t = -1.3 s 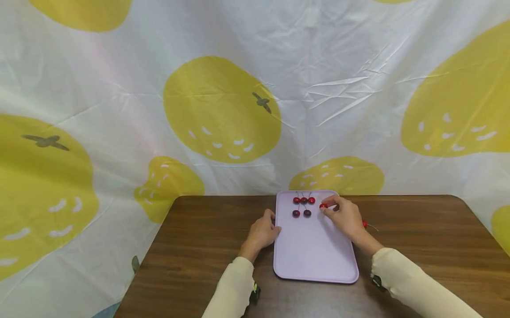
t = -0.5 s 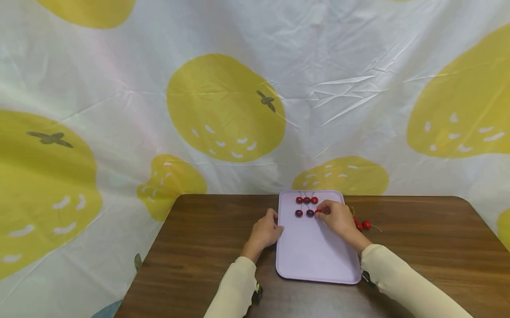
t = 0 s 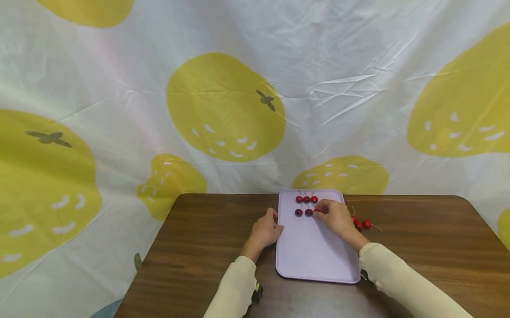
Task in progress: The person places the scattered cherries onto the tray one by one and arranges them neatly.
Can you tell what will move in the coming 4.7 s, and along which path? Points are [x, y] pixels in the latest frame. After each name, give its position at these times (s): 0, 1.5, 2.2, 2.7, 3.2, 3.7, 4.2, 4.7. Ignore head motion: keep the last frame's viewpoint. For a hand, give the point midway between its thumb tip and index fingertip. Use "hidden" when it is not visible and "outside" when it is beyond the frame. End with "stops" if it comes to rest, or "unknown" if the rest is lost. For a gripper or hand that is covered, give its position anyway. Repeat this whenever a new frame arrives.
red cherry: [367, 224] hidden hidden hidden [367, 221] [335, 210] [307, 212] [298, 220]
right hand: [315, 208] [331, 203] [362, 214] [361, 217] [360, 215] [332, 208] [305, 210] [298, 218]

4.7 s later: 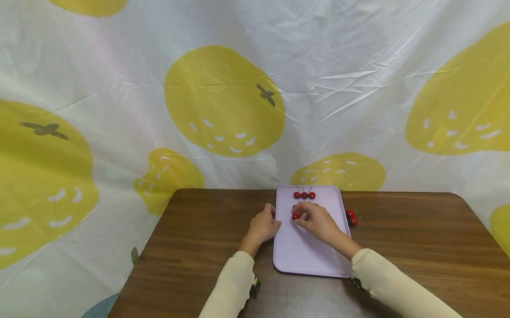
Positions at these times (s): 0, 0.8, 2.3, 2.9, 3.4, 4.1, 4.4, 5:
red cherry: [354, 220] [354, 220] [354, 220] [354, 220] [352, 219] [355, 218] [342, 216] [315, 223]
right hand: [296, 214] [295, 219] [351, 209] [349, 215] [348, 215] [349, 215] [340, 215] [314, 221]

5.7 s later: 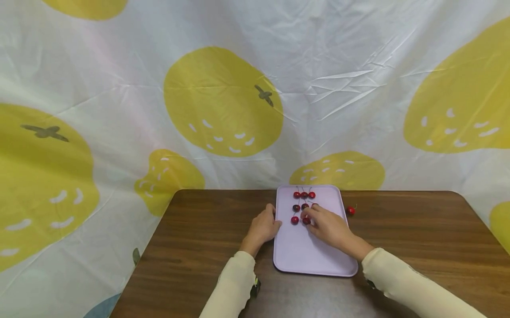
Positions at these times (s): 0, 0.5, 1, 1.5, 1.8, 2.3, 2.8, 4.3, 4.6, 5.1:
red cherry: [351, 211] [351, 211] [351, 211] [351, 211] [351, 211] [351, 210] hidden [325, 213] [318, 218] [316, 221]
right hand: [305, 219] [305, 220] [308, 214] [327, 205] [345, 202] [354, 202] [348, 204] [323, 211] [315, 216] [313, 219]

